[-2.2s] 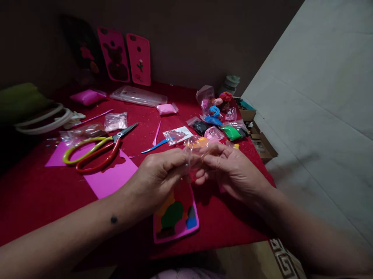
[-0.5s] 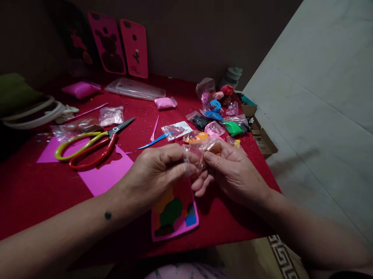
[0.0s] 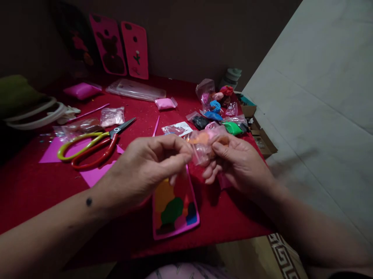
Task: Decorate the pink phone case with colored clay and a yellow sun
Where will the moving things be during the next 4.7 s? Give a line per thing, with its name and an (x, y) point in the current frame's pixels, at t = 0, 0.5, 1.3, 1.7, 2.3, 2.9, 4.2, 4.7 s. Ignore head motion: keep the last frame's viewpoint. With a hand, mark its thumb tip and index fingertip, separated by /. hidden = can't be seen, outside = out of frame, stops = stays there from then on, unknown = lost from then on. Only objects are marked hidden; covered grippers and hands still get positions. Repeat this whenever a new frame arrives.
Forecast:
clear plastic bag of brown clay: (208, 147) (218, 153) hidden hidden (215, 146) stops
tiny brown clay strip: (192, 153) (190, 150) (194, 143) (191, 148) (187, 154) hidden (187, 154) (186, 157)
left hand: (193, 155)/(192, 163) (191, 152)/(191, 157) (186, 147)/(193, 146) (174, 135)/(179, 133) (189, 155)/(193, 148) (187, 160)/(194, 162) (186, 154)/(187, 154) (186, 157)/(185, 160)
right hand: (210, 142)/(214, 146) (222, 144)/(226, 143) (200, 145)/(195, 146) (187, 148)/(193, 151) (189, 153)/(191, 160) (189, 155)/(188, 162) (193, 150)/(193, 155) (196, 156)/(196, 157)

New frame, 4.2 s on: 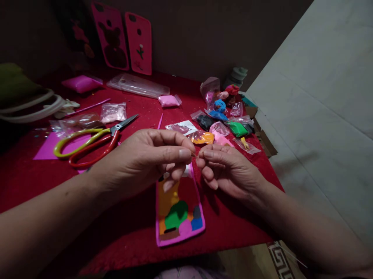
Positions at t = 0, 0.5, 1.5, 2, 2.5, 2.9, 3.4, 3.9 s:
tiny brown clay strip: (195, 155) (195, 159) (196, 163) (199, 159) (197, 161) (196, 156) stops
left hand: (195, 155)/(197, 156) (195, 158)/(195, 161) (197, 163)/(199, 169) (200, 164)/(200, 152) (194, 163)/(199, 163) (194, 163)/(198, 152) (194, 160)/(200, 155) (196, 164)/(200, 156)
right hand: (201, 151)/(201, 156) (205, 157)/(205, 159) (193, 163)/(193, 171) (199, 156)/(192, 162) (197, 159)/(199, 172) (196, 157)/(196, 161) (204, 154)/(196, 157) (201, 157)/(199, 159)

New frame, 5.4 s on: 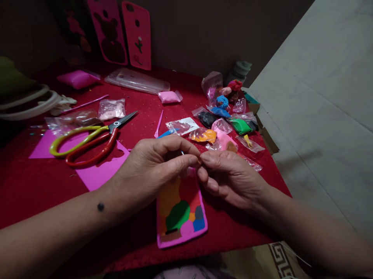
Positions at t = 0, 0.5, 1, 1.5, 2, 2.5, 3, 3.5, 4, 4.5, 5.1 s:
left hand: (198, 158)/(204, 162) (198, 158)/(203, 157) (198, 159)/(199, 163) (198, 158)/(197, 165) (197, 156)/(197, 163) (196, 158)/(197, 165) (195, 161)/(196, 164) (192, 162)/(193, 167) (198, 157)/(195, 163) (198, 156)/(194, 153) (199, 152)/(195, 166)
right hand: (200, 156)/(200, 166) (197, 156)/(201, 163) (195, 157)/(201, 165) (198, 154)/(200, 163) (197, 155)/(202, 162) (198, 152)/(200, 164) (196, 156)/(201, 166) (194, 159)/(201, 167) (204, 151)/(207, 157) (203, 152)/(201, 158) (201, 150)/(202, 160)

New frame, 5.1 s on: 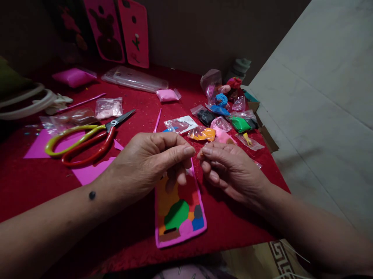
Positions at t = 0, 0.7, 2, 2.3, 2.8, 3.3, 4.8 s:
tiny brown clay strip: (200, 153) (196, 159) (191, 153) (183, 156) (181, 158) stops
tiny brown clay piece: (194, 150) (194, 159) (169, 132) (161, 134) (166, 139) (167, 140) hidden
left hand: (197, 150)/(194, 165) (196, 158)/(196, 162) (168, 134)/(171, 138) (162, 137)/(163, 140) (164, 140)/(167, 144) (165, 143)/(168, 147) (166, 144)/(167, 150)
right hand: (200, 148)/(201, 158) (197, 151)/(199, 166) (190, 151)/(193, 158) (182, 154)/(185, 159) (184, 156)/(188, 160) (186, 157)/(189, 161) (196, 162)/(185, 166)

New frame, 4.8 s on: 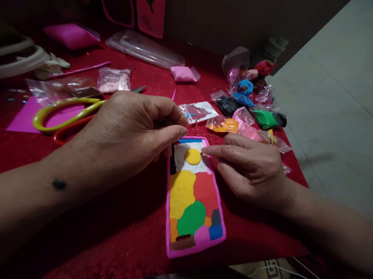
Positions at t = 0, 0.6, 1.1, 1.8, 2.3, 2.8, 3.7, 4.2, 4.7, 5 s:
tiny brown clay piece: hidden hidden hidden (200, 133) (200, 132) (203, 140) (209, 152) (214, 156) (208, 147) (209, 154)
left hand: (187, 132)/(188, 139) (186, 129)/(186, 137) (187, 131)/(185, 139) (198, 129)/(210, 147) (202, 133)/(194, 153) (207, 143)/(197, 152) (211, 159)/(210, 159) (214, 161)/(227, 160) (210, 150)/(226, 151) (219, 162)/(209, 163)
right hand: (218, 158)/(204, 162) (215, 162)/(209, 167) (215, 162)/(208, 169) (222, 144)/(217, 143) (225, 137)/(221, 134) (227, 137)/(222, 135) (223, 140)/(218, 139) (220, 151)/(213, 152) (219, 147)/(217, 153) (219, 148)/(207, 148)

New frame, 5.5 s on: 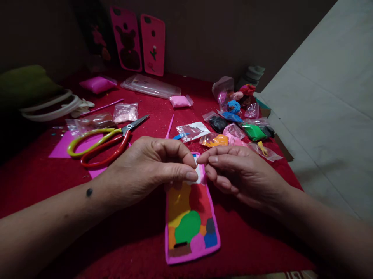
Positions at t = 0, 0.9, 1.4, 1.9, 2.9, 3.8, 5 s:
tiny brown clay piece: (196, 170) (193, 169) (196, 169) (194, 169) (197, 171) (200, 170) (196, 162)
left hand: (201, 175)/(195, 175) (199, 177)/(189, 171) (199, 171)/(199, 173) (197, 173)/(195, 174) (204, 174)/(197, 175) (204, 174)/(196, 189) (178, 135)/(173, 150)
right hand: (206, 160)/(198, 162) (208, 159)/(200, 160) (208, 159)/(202, 160) (208, 159)/(202, 160) (206, 158)/(200, 160) (197, 173)/(192, 170) (198, 158)/(197, 164)

